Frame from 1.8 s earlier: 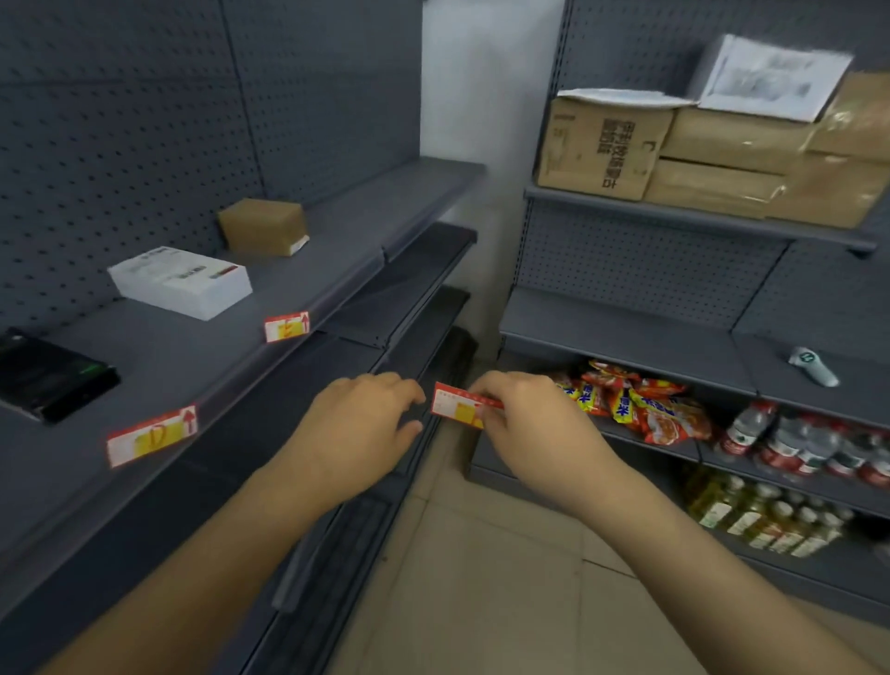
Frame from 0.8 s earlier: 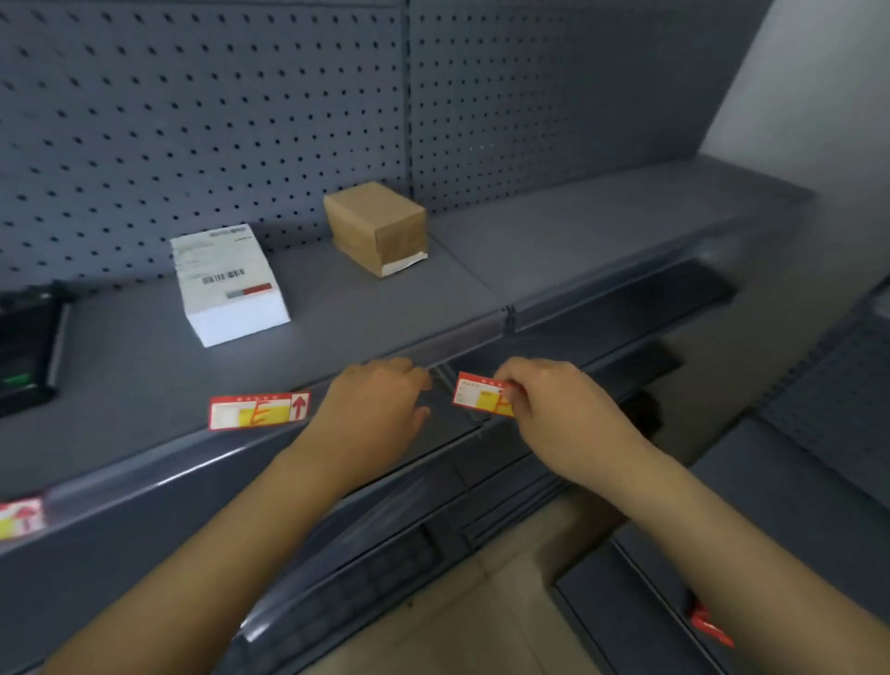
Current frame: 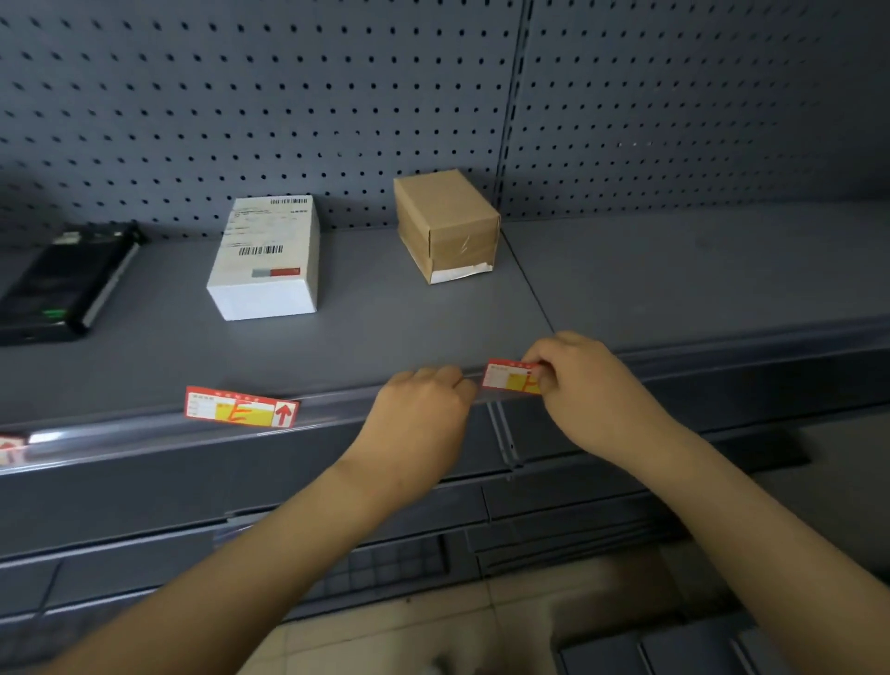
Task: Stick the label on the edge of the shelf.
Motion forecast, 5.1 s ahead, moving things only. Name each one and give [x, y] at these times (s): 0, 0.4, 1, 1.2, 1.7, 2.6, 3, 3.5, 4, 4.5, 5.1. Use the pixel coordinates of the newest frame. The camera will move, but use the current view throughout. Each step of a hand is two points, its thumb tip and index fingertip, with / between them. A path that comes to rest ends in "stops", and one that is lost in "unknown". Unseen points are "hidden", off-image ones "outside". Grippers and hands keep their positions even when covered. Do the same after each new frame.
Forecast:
red and yellow label marked F: [517, 377] [521, 363] [484, 345] [473, 365] [473, 375] [484, 385] stops
left hand: [431, 439]/[453, 418] [445, 422]/[459, 399] [444, 451]/[469, 425] [445, 451]/[469, 427] [442, 411]/[455, 405] [453, 366]/[461, 368] [445, 386]/[452, 386] [424, 425]/[446, 403] [440, 376]/[442, 371] [447, 383]/[454, 375] [435, 386]/[450, 377]
right hand: [537, 368]/[524, 369] [546, 348]/[533, 353] [510, 338]/[497, 330] [492, 354]/[478, 350] [491, 366]/[477, 354] [523, 377]/[522, 381] [526, 373]/[515, 376] [523, 379]/[512, 376] [536, 367]/[533, 367] [514, 358]/[511, 355] [454, 232]/[450, 203]

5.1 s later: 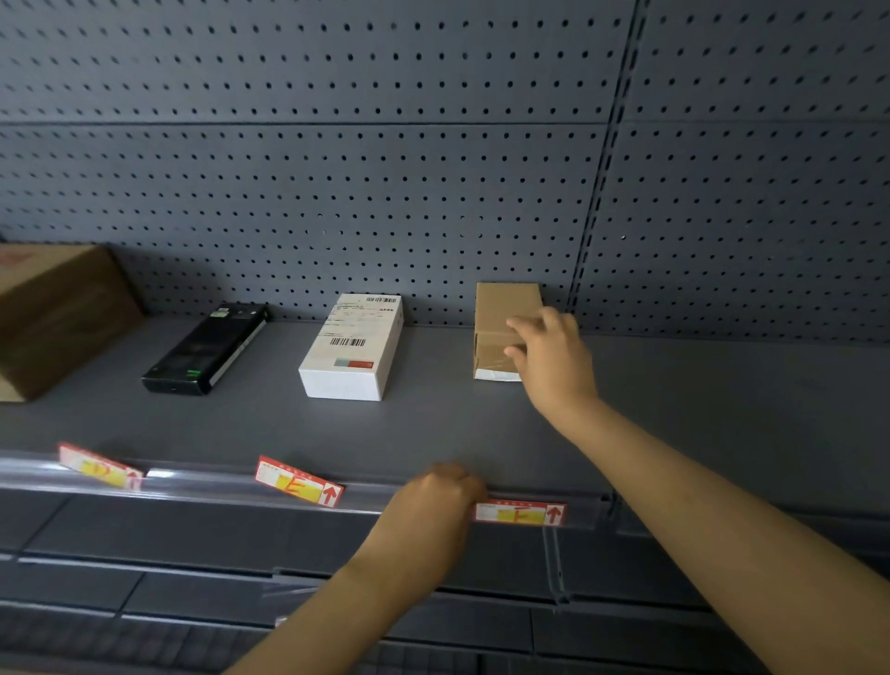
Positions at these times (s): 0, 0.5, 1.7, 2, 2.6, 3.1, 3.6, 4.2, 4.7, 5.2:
red and yellow label marked E: [299, 482] [299, 482] [301, 493] [312, 496] [318, 498] stops
red and yellow label marked D: [102, 466] [102, 466] [102, 466] [102, 466] [102, 466] [102, 466] [115, 471] [120, 477] [127, 484] [122, 485]
small brown cardboard box: [508, 330] [510, 333] [529, 330] stops
left hand: [468, 499]/[485, 492] [454, 494]/[477, 487] [252, 466]/[269, 475] [259, 478]/[279, 480] [232, 536]/[258, 516] [175, 495]/[196, 487] [44, 457]/[70, 438] [49, 468]/[55, 472] [65, 477]/[71, 476] [66, 464]/[77, 469]
right hand: [514, 347]/[515, 320] [543, 378]/[544, 356] [323, 492]/[322, 495] [343, 505]/[329, 499] [342, 503]/[337, 509] [327, 455]/[331, 453] [110, 479]/[118, 467] [132, 482]/[116, 482] [127, 482]/[123, 481] [125, 480]/[120, 482]

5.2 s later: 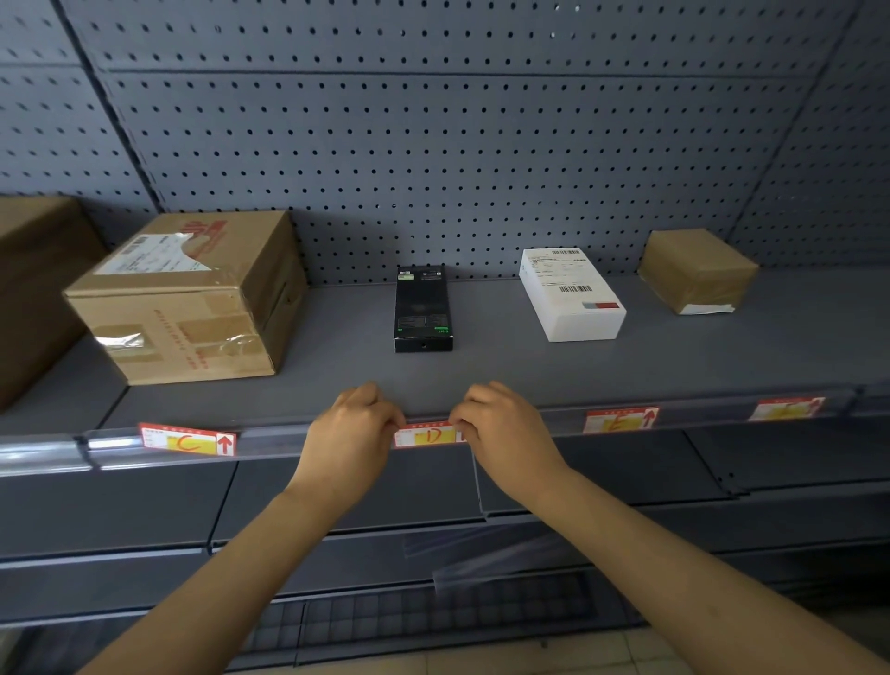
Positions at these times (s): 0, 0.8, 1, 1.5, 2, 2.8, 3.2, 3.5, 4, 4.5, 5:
red and yellow label marked C: [188, 440] [188, 440] [225, 442] [228, 452] [209, 451] [193, 451] stops
left hand: [396, 419]/[403, 423] [224, 440]/[236, 434] [141, 444]/[151, 430] [132, 464]/[129, 463] [118, 475]/[123, 467] [59, 516]/[82, 485] outside outside outside outside outside
right hand: [461, 425]/[455, 428] [295, 443]/[292, 441] [206, 440]/[207, 435] [229, 453]/[210, 445] [218, 454]/[199, 448] [215, 416]/[192, 411] outside outside outside outside outside

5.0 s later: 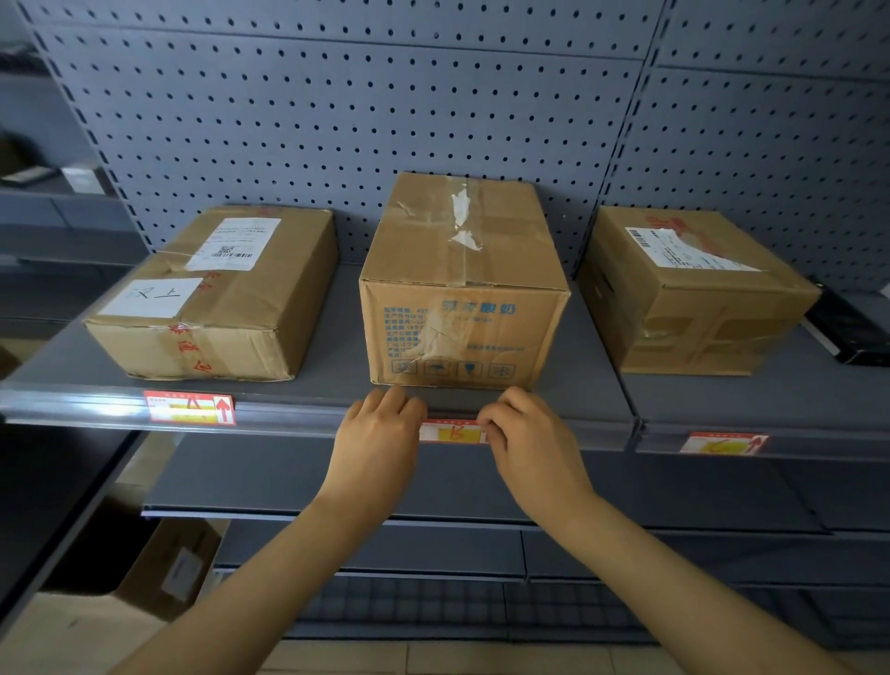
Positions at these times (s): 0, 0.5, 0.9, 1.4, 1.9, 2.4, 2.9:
red and yellow label marked A: [191, 408] [191, 408] [191, 408] [191, 409] [197, 412] [202, 420] [213, 420]
left hand: [394, 445]/[408, 436] [394, 454]/[408, 435] [339, 450]/[355, 424] [134, 404]/[135, 386] [139, 409]/[133, 407] [129, 431]/[134, 420] [147, 428]/[149, 421]
right hand: [491, 431]/[483, 429] [496, 442]/[484, 432] [429, 443]/[409, 441] [212, 404]/[209, 399] [224, 419]/[210, 413] [241, 436]/[216, 426] [253, 449]/[225, 424]

